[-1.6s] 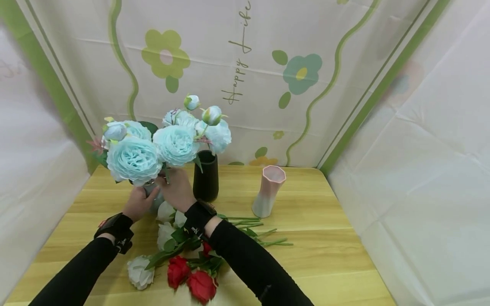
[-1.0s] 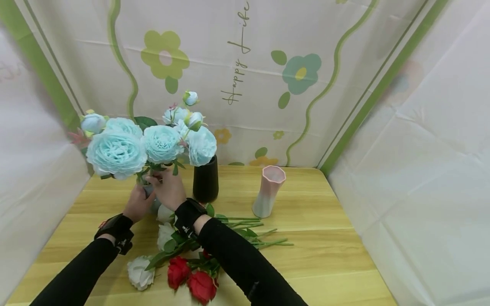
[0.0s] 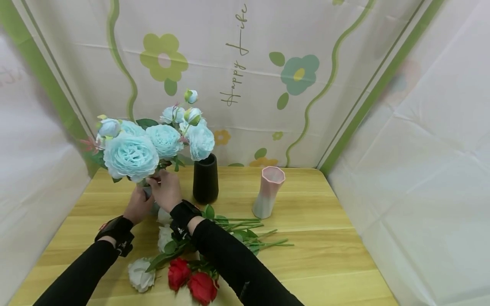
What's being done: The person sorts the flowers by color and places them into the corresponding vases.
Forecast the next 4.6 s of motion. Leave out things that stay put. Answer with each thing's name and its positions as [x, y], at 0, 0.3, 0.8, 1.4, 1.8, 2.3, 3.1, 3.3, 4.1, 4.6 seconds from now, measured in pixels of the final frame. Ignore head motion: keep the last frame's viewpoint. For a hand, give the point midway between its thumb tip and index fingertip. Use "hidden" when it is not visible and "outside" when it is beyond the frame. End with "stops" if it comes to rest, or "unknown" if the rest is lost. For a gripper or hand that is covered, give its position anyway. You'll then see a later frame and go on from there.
left hand: [151, 193] [149, 193] [149, 195] [151, 184] [152, 186] [139, 190] [182, 195] [189, 186] [198, 170] [201, 167]
right hand: [146, 178] [148, 177] [146, 184] [186, 196] [210, 205] [245, 226] [244, 227] [243, 226] [230, 225] [232, 224]

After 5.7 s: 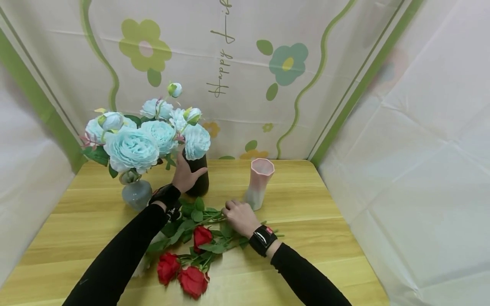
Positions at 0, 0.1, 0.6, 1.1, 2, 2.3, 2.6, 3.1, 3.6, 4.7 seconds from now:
white rose: [140, 268] [141, 266] [152, 251] [156, 256] [190, 211] [209, 185] [265, 138] [330, 108] [343, 112] [354, 150]
right hand: [226, 212] [229, 211] [239, 208] [246, 204] [256, 194] [257, 191] [256, 186] [256, 181] [251, 181] [239, 158]

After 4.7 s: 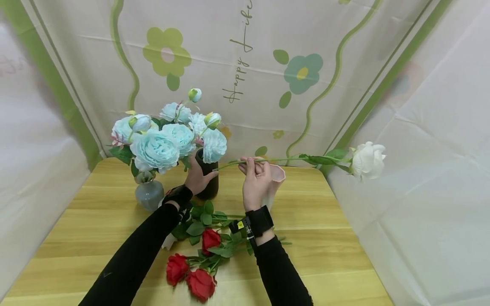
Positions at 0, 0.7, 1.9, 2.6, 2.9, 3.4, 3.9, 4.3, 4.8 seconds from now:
white rose: [367, 161] [354, 144] [271, 72] [223, 70] [217, 95] [224, 96] stops
right hand: [250, 163] [243, 149] [216, 150] [215, 155] [212, 157] [222, 169] [217, 195] [220, 213] [220, 215]

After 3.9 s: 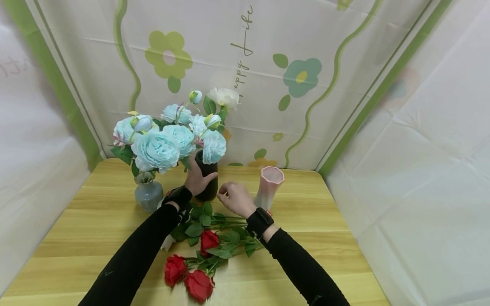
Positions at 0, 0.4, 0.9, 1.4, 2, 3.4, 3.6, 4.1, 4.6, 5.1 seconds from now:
right hand: [216, 196] [219, 215] [218, 217] [219, 218] [223, 212] [236, 201] [237, 200] [238, 202] stops

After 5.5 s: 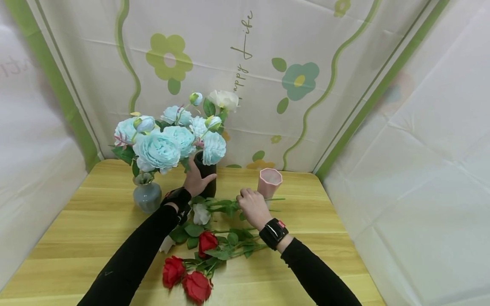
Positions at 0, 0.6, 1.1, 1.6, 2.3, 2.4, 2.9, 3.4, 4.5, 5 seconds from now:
white rose: hidden [188, 219] [195, 216] [203, 203] [205, 189] [208, 189] [224, 189] [255, 143] hidden [249, 97]
right hand: [242, 202] [243, 199] [246, 194] [259, 183] [275, 171] [277, 169] [269, 163] [257, 158] unknown

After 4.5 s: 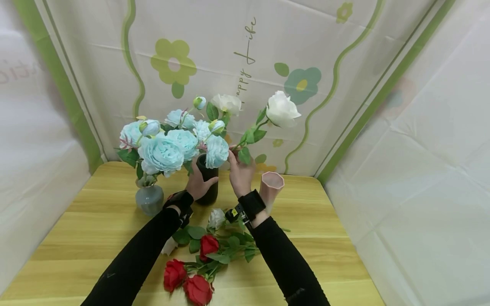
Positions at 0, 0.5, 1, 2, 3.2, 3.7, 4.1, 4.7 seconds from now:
white rose: hidden [252, 100] [244, 92] [240, 142] stops

